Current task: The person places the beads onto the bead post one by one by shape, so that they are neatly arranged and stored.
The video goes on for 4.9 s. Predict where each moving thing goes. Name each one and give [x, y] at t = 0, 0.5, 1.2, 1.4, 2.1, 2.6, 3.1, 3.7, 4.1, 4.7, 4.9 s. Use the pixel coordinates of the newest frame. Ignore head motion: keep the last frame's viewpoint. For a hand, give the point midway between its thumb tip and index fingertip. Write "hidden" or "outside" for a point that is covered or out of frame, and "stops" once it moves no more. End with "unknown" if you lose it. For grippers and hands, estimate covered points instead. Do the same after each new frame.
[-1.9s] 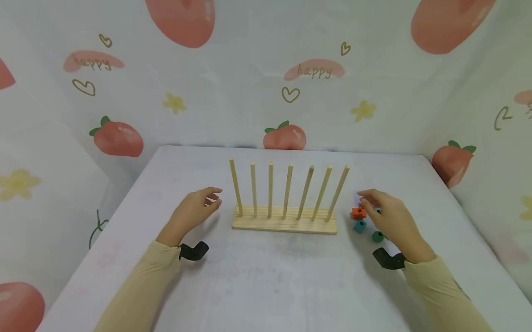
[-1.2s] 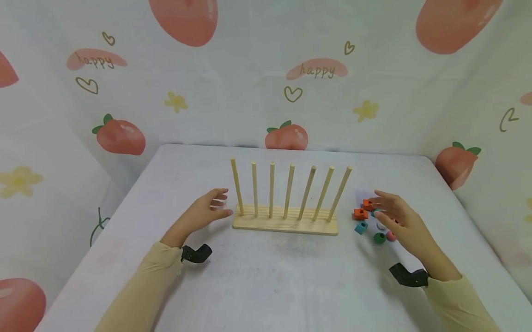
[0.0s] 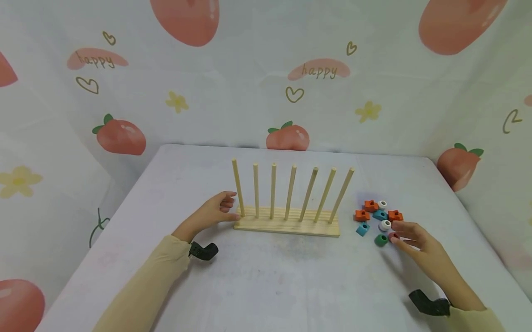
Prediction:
pink round bead: [393, 237] [393, 237] [393, 237] [393, 237] [393, 237] [393, 237] [393, 237] [395, 236] [398, 228] [396, 201] [391, 193]
left hand: [235, 206] [237, 209] [238, 213] stops
right hand: [390, 232] [387, 233] [389, 232] [390, 232] [392, 234] [392, 235] [392, 236] [391, 238] [395, 228] [394, 202] [389, 194]

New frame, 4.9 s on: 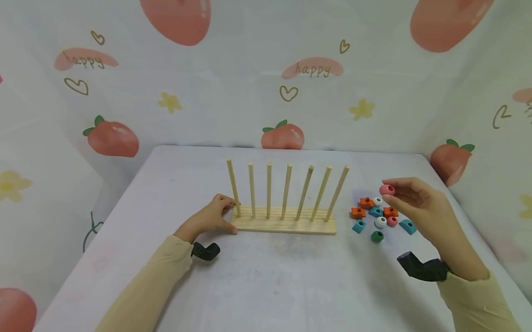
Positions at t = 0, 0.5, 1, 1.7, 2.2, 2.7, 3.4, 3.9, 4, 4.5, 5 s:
pink round bead: [387, 190] [350, 178] [297, 161] [269, 153] [268, 158] [269, 162] [268, 216] stops
right hand: [385, 191] [346, 181] [293, 164] [265, 156] [264, 161] [264, 163] [263, 164] [266, 161] [270, 159] [305, 155] [359, 164]

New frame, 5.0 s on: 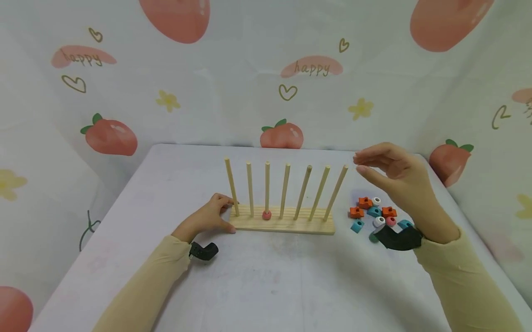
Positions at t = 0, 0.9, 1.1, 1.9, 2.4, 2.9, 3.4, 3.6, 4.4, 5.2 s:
pink round bead: [391, 221] [391, 221] [391, 221] [391, 221] [390, 222] [386, 226] [386, 228] [387, 228] [390, 220] [377, 195]
right hand: [357, 164] [410, 199] [410, 207] [392, 223] [392, 222] [386, 226] [383, 228] [384, 229] [388, 221] [374, 197]

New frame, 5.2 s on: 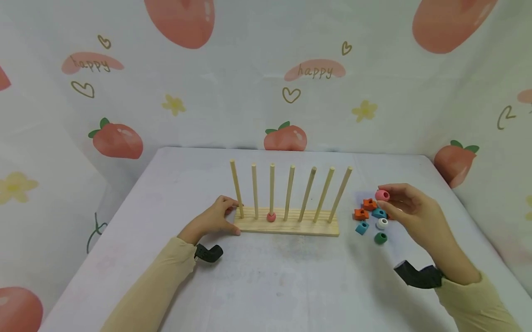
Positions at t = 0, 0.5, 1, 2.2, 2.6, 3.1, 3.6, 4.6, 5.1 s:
pink round bead: [382, 196] [357, 187] [325, 178] [280, 151] [273, 158] [272, 163] [272, 164] [271, 212] [271, 212]
right hand: [379, 197] [353, 190] [320, 181] [275, 155] [270, 160] [268, 163] [268, 165] [273, 160] [312, 150]

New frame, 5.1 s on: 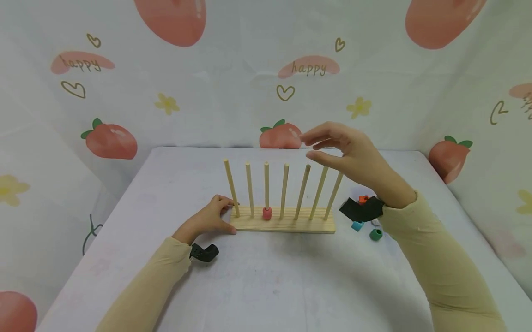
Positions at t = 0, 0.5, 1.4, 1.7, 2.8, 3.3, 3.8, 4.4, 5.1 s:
orange block bead: hidden [356, 211] [356, 211] [356, 211] [355, 211] [358, 206] [363, 196] [369, 182] [366, 160]
right hand: [305, 149] [354, 152] [367, 186] [360, 199] [352, 212] [354, 208] [360, 198] [366, 183] [366, 160]

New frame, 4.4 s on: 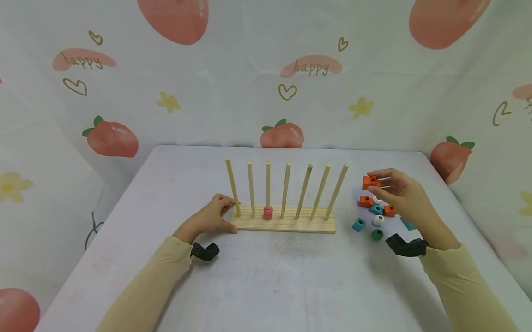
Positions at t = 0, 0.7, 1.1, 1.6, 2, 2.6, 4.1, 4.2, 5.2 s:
orange block bead: [371, 183] [369, 160] [344, 154] [313, 150] [298, 147] [289, 153] [283, 214] stops
right hand: [368, 183] [368, 160] [343, 154] [310, 150] [294, 149] [282, 155] [284, 159] [284, 160] [315, 148]

